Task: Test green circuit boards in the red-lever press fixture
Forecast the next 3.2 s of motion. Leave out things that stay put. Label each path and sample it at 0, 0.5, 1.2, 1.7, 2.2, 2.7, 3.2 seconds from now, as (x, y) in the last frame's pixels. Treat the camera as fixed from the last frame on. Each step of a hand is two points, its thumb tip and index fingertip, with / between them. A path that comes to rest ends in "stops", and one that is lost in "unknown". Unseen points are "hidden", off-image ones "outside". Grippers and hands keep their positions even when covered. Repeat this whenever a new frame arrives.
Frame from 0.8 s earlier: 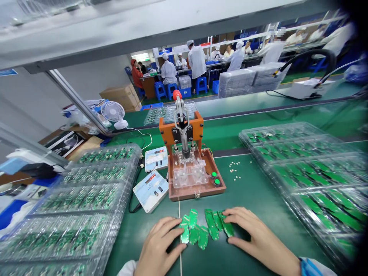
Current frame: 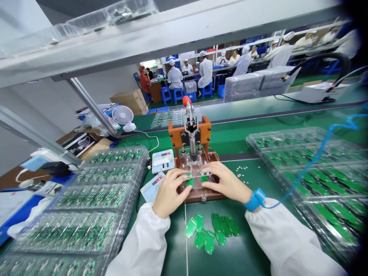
red-handled press lever: (186, 100) (186, 100) (188, 103) (192, 143) (194, 149) stops
left hand: (189, 185)/(192, 180) (188, 186)/(190, 181) (217, 221)/(218, 215) (217, 218)/(219, 214) (197, 201)/(203, 201) (167, 193)/(167, 165) (166, 194)/(166, 166)
right hand: (202, 183)/(201, 175) (207, 177)/(204, 173) (180, 78)/(169, 81) (203, 164)/(185, 152) (201, 173)/(191, 159) stops

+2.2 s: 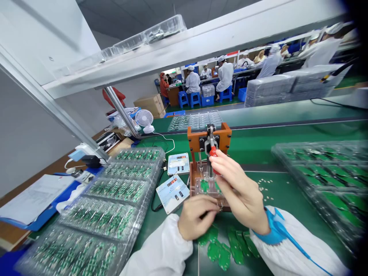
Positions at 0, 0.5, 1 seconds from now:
left hand: (213, 209)/(219, 210) (180, 196)/(181, 168) (179, 197)/(181, 169)

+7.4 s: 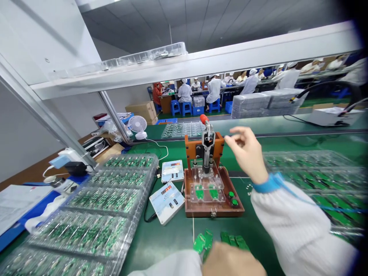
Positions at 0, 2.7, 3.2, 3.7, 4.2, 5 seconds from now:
green circuit board: (199, 243) hidden (202, 241) (200, 243) (202, 235) (202, 194)
green circuit board: (242, 244) (242, 244) (245, 247) (222, 199) (215, 194) (215, 194)
right hand: (224, 138)/(227, 134) (311, 238)/(308, 242) (250, 261)/(242, 246) (223, 207)/(221, 200) (215, 198)/(212, 191) (215, 198)/(212, 192)

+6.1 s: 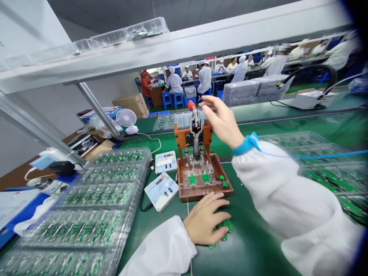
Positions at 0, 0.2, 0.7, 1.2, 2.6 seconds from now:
red-handled press lever: (191, 106) (191, 100) (202, 144) (199, 149) (199, 147)
left hand: (228, 231)/(229, 219) (229, 230)/(230, 220) (229, 230)/(230, 220) (227, 221)/(224, 220) (167, 194)/(167, 166)
right hand: (201, 108)/(200, 101) (188, 85)/(182, 97) (206, 151)/(192, 139) (203, 166)/(196, 154) (204, 168)/(198, 155)

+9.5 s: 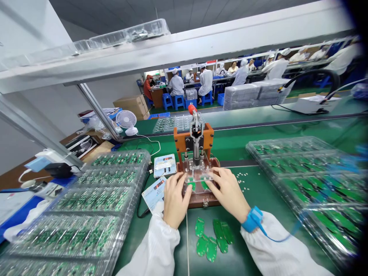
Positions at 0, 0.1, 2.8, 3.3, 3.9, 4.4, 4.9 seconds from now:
green circuit board: (200, 227) (200, 227) hidden (202, 226) (200, 226) (201, 223) (192, 185)
green circuit board: (227, 232) (227, 232) (227, 232) (228, 233) (211, 185) (206, 184) (205, 184)
left hand: (188, 185)/(188, 176) (189, 185)/(190, 175) (212, 213)/(215, 215) (198, 228)/(202, 227) (197, 235)/(203, 229) (199, 231)/(202, 223) (192, 189)/(193, 186)
right hand: (208, 179)/(204, 175) (207, 180)/(203, 176) outside/(366, 246) (230, 247)/(225, 227) (213, 191)/(209, 184) (207, 188)/(205, 184) (208, 189)/(204, 185)

